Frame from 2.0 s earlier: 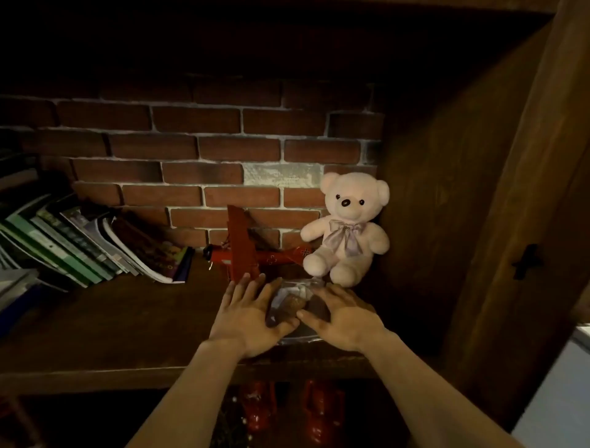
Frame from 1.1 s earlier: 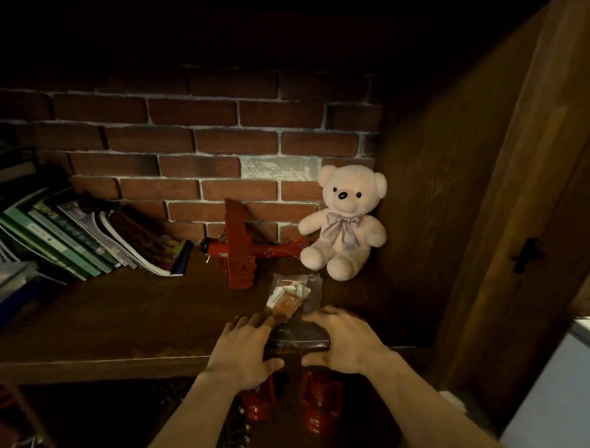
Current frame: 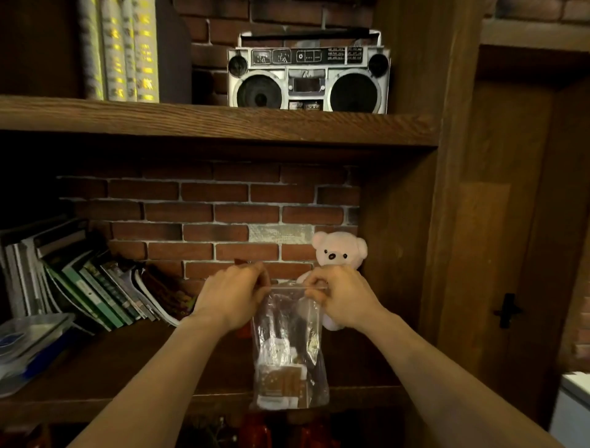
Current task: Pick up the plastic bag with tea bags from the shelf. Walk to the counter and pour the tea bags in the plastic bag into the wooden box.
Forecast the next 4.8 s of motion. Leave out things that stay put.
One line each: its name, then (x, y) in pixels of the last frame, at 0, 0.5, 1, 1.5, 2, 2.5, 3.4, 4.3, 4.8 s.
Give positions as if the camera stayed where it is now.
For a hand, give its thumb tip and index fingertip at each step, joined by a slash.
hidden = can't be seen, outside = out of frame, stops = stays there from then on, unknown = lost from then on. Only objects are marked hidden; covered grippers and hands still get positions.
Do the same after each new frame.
clear plastic zip bag: (289, 347) (277, 337) (319, 391) outside hidden hidden hidden hidden hidden
bunch of orange and white tea bags: (281, 376) (270, 353) (313, 408) outside hidden hidden hidden hidden hidden
left hand: (270, 286)/(267, 285) (259, 297)/(258, 296) (301, 345)/(298, 344) outside unknown
right hand: (305, 289)/(304, 288) (299, 306)/(299, 307) (345, 360)/(344, 359) outside unknown

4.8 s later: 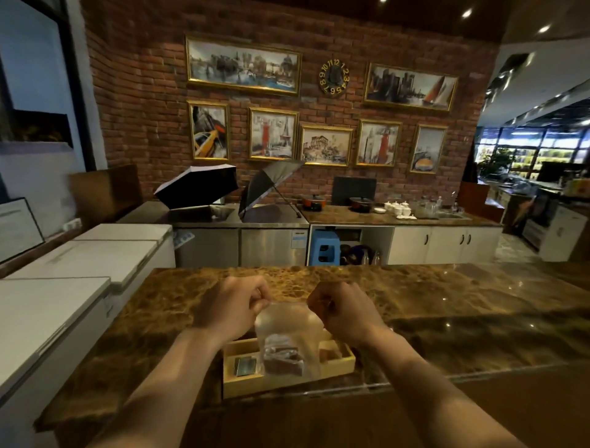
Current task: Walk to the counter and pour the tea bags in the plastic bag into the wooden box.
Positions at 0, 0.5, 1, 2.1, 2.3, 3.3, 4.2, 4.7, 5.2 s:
clear plastic zip bag: (289, 340) (311, 299) (314, 292) (305, 290) (306, 290) (300, 278) (302, 260) (301, 296) (301, 315)
bunch of orange and white tea bags: (283, 356) (312, 311) (314, 302) (307, 304) (308, 304) (304, 289) (316, 271) (317, 291) (307, 306)
left hand: (268, 301)/(271, 300) (291, 276)/(295, 272) (304, 267)/(306, 264) (305, 272)/(307, 267) (307, 275)/(309, 269) (279, 254)/(276, 257) (278, 247)/(284, 247) (275, 261)/(269, 260) (301, 301)/(297, 292)
right hand: (314, 306)/(306, 304) (325, 271)/(319, 272) (328, 266)/(318, 265) (306, 261)/(305, 265) (307, 264)/(305, 269) (324, 262)/(319, 267) (321, 283)/(311, 284) (323, 292)/(321, 290) (318, 304)/(315, 296)

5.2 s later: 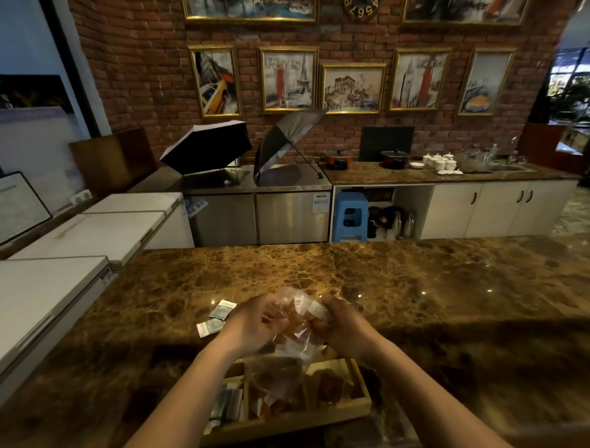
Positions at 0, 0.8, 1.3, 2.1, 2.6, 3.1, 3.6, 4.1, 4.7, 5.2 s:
clear plastic zip bag: (289, 340) (284, 336) (283, 326) (285, 324) (316, 317) (328, 319) (332, 314) (343, 309) (418, 313) (459, 360)
bunch of orange and white tea bags: (299, 325) (290, 307) (292, 297) (294, 296) (318, 291) (298, 380) stops
left hand: (288, 319)/(285, 303) (279, 310)/(276, 305) (276, 302)/(272, 298) (276, 303)/(273, 298) (307, 298)/(304, 293) (320, 305)/(316, 308) (329, 335)/(317, 301) (323, 307)/(321, 294) (403, 318)/(386, 286) (448, 342)/(440, 323)
right hand: (314, 323)/(311, 310) (308, 306)/(305, 296) (302, 298)/(302, 288) (305, 297)/(302, 288) (339, 294)/(335, 287) (353, 299)/(347, 296) (361, 288)/(354, 287) (388, 275)/(389, 270) (484, 311)/(484, 305) (514, 362)/(525, 356)

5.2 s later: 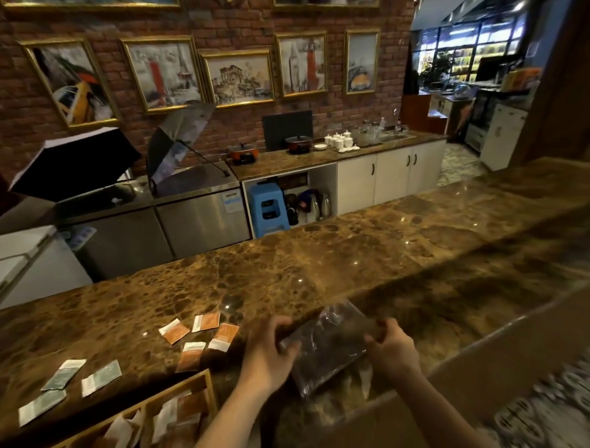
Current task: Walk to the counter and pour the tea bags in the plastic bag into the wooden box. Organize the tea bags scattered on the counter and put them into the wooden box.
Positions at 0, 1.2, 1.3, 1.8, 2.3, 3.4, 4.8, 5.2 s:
clear plastic zip bag: (327, 345) (350, 336) stops
pair of orange tea bags: (174, 332) (174, 332) (174, 332) (174, 332) (174, 332) (174, 332) (180, 330) (156, 328)
pair of orange tea bags: (223, 337) (223, 337) (223, 337) (223, 337) (223, 337) (223, 337) (194, 327) (199, 326)
left hand: (299, 338)/(292, 319) (84, 433)/(76, 402) (60, 446)/(44, 422) (58, 437)/(48, 430) outside/(122, 420) (144, 356)/(149, 340) (180, 324)/(173, 315) (163, 330)/(149, 317)
right hand: (364, 335)/(377, 324) (194, 394)/(188, 369) (172, 410)/(165, 390) (157, 427)/(153, 420) (158, 425)/(157, 415) (207, 339)/(208, 323) (191, 323)/(191, 318) (193, 327)/(197, 312)

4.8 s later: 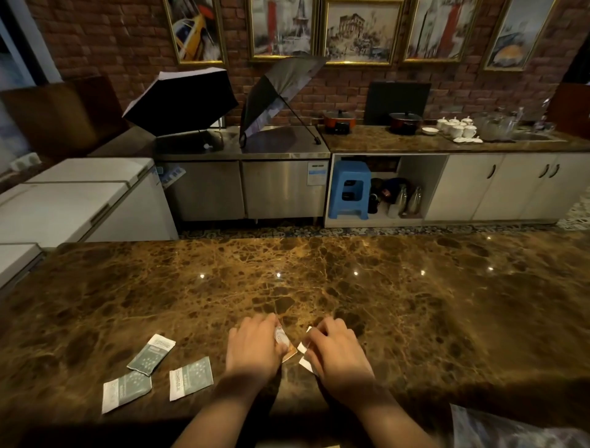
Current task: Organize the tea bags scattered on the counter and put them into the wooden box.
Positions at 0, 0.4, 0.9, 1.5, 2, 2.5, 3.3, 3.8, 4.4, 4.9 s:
pair of orange tea bags: (285, 344) (267, 343) (220, 414) outside hidden hidden hidden hidden hidden hidden
pair of orange tea bags: (307, 351) (320, 358) (293, 443) outside hidden hidden hidden hidden hidden hidden
pair of green tea bags: (138, 373) (138, 373) (138, 373) (138, 373) (138, 373) (138, 373) (138, 361) (156, 354) outside outside
green tea bag: (191, 378) (191, 378) (191, 378) (191, 378) (191, 378) (191, 378) (189, 390) (230, 381) (159, 445) outside
left hand: (288, 338)/(279, 320) (275, 348)/(262, 328) (236, 398)/(202, 362) outside outside (103, 407)/(107, 384) (121, 371)/(113, 367) (157, 362)/(145, 357) outside outside
right hand: (304, 345)/(302, 334) (311, 356)/(318, 336) (289, 405)/(279, 389) outside outside (185, 411)/(190, 379) (193, 381)/(199, 374) (247, 377)/(233, 369) (179, 428)/(165, 408) outside

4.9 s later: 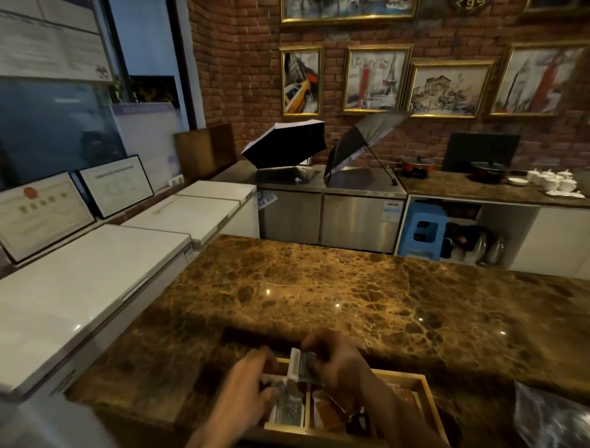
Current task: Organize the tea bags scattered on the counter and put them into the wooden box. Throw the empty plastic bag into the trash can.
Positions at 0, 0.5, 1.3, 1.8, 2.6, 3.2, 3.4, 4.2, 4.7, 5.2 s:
clear plastic zip bag: (556, 419) (556, 419) (556, 419) (556, 419) (564, 442) (572, 305) (574, 260) (400, 252) (144, 271) outside
green tea bag: (301, 366) (285, 395) hidden hidden hidden hidden hidden hidden hidden hidden
left hand: (284, 387)/(282, 363) (253, 364)/(255, 346) (410, 365)/(385, 324) (589, 445)/(541, 367) outside (559, 318)/(588, 279) (567, 276)/(585, 234) (386, 280)/(389, 230) (36, 352)/(41, 275) unknown
right hand: (316, 357)/(306, 347) (293, 365)/(289, 351) (463, 385)/(465, 360) outside outside outside outside (492, 273)/(478, 260) (187, 279)/(169, 273) outside

